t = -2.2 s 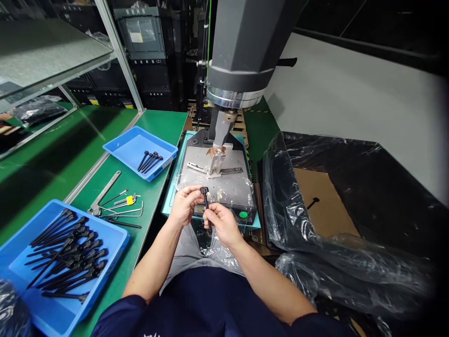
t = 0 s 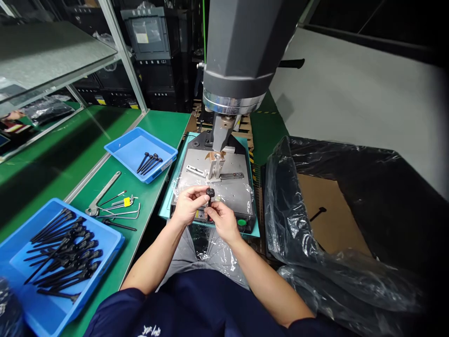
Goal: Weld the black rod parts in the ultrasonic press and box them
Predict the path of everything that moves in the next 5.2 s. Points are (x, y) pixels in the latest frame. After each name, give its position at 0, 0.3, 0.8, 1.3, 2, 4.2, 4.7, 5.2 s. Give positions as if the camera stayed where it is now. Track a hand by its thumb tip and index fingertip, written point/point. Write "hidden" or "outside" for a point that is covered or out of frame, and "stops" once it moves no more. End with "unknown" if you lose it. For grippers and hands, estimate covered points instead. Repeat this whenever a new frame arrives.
black plastic rod with round head: (210, 199) (198, 199) (182, 206) (179, 207) (176, 209) hidden hidden hidden
left hand: (209, 197)/(207, 188) (196, 199)/(194, 191) (174, 201)/(175, 195) (170, 201)/(172, 195) (172, 203)/(172, 197) (174, 195)/(176, 195) (186, 205)/(186, 203) (218, 210)/(218, 199)
right hand: (207, 207)/(208, 210) (194, 208)/(196, 211) (185, 213)/(186, 213) (183, 213)/(184, 214) (178, 215)/(181, 217) unknown

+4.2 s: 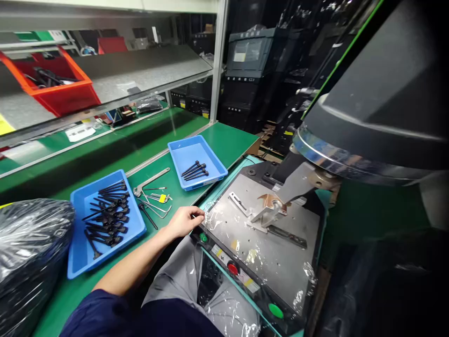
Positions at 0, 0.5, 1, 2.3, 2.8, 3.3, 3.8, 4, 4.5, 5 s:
black plastic rod with round head: hidden hidden hidden hidden hidden (185, 288) (195, 264) (195, 264) stops
left hand: (204, 218)/(206, 218) (211, 237)/(213, 234) (249, 282)/(256, 263) outside outside (116, 253)/(129, 238) (191, 253)/(197, 244) (191, 255)/(196, 247) (193, 258)/(198, 253) (193, 258)/(196, 255)

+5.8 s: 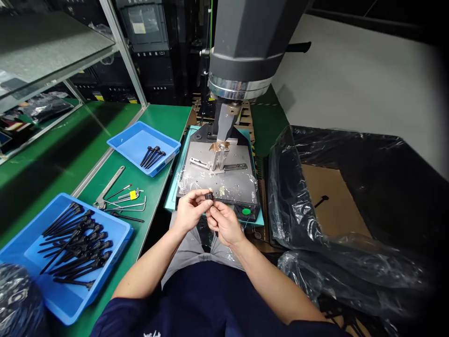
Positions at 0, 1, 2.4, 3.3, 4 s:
black plastic rod with round head: (210, 203) (230, 182) (223, 152) stops
clear plastic film sheet: (217, 203) (217, 203) (217, 203) (219, 205) (217, 168)
left hand: (213, 202)/(209, 192) (232, 179)/(229, 175) (219, 144)/(221, 147) (192, 179)/(192, 177) (187, 143)/(181, 146)
right hand: (210, 206)/(209, 208) (229, 185)/(223, 187) (241, 193)/(237, 191) (241, 178)/(238, 173) (246, 139)/(249, 139)

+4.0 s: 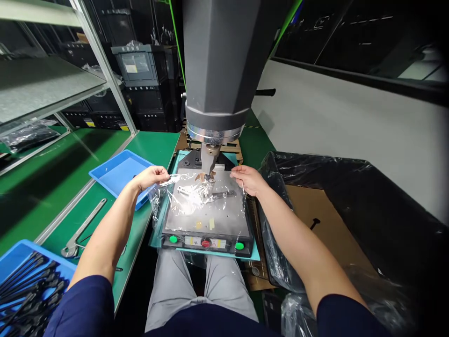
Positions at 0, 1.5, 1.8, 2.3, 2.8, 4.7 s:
clear plastic film sheet: (203, 201) (200, 209) (200, 208) (200, 207) (200, 210) (195, 204)
left hand: (171, 178)/(166, 180) (208, 184)/(209, 176) (206, 185)/(207, 178) (207, 185)/(208, 176) (199, 186)/(193, 170) (168, 243)/(163, 232)
right hand: (229, 173)/(234, 172) (228, 160)/(227, 158) (217, 185)/(213, 179) (216, 186)/(214, 189) (233, 195)/(236, 184) (245, 245)/(248, 236)

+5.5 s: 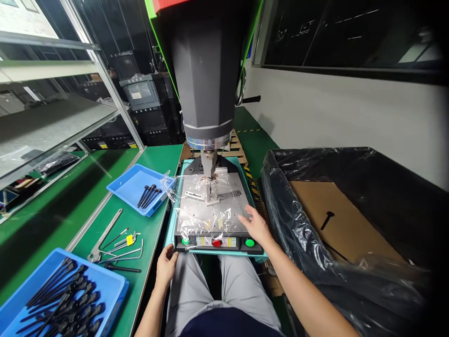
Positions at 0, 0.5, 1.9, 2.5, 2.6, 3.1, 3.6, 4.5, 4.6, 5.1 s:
black plastic rod with round head: hidden hidden (210, 187) (214, 194) (218, 210) (210, 249) (206, 251) (204, 252) (204, 252) (196, 246)
clear plastic film sheet: (203, 206) (207, 215) (220, 243) stops
left hand: (177, 250)/(173, 244) (178, 240)/(172, 236) (206, 189)/(204, 185) (212, 186)/(210, 186) (213, 197)/(212, 196) (203, 234)/(205, 227) (199, 236)/(202, 230) (198, 235)/(200, 230) (197, 235)/(200, 230) (189, 234)/(193, 230)
right hand: (239, 215)/(243, 206) (231, 238)/(231, 233) (256, 279)/(263, 268) (257, 259)/(259, 251) (253, 250)/(252, 241) (210, 249)/(206, 250) (205, 251)/(203, 253) (204, 251)/(201, 254) (203, 252)/(201, 253) (193, 251)/(196, 251)

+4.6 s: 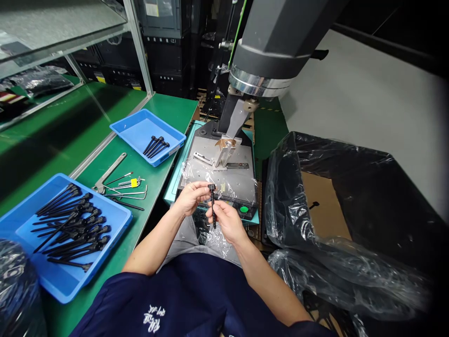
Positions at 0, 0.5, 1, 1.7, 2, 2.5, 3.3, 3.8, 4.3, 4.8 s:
black plastic rod with round head: (213, 204) (206, 198) (169, 200) (173, 202) (173, 202) (179, 202) (195, 192) (232, 166) (232, 150) (229, 148)
left hand: (210, 189)/(211, 186) (203, 186)/(205, 185) (168, 187)/(169, 183) (172, 189)/(170, 184) (172, 189)/(170, 184) (179, 187)/(174, 182) (197, 184)/(191, 175) (232, 157)/(230, 151) (229, 144)/(230, 141) (230, 142)/(228, 143)
right hand: (213, 204)/(208, 205) (203, 201)/(204, 202) (168, 204)/(168, 206) (172, 205)/(170, 209) (172, 205)/(170, 209) (181, 201)/(177, 207) (200, 194)/(193, 199) (237, 179)/(228, 182) (248, 192)/(241, 195) (252, 194)/(246, 195)

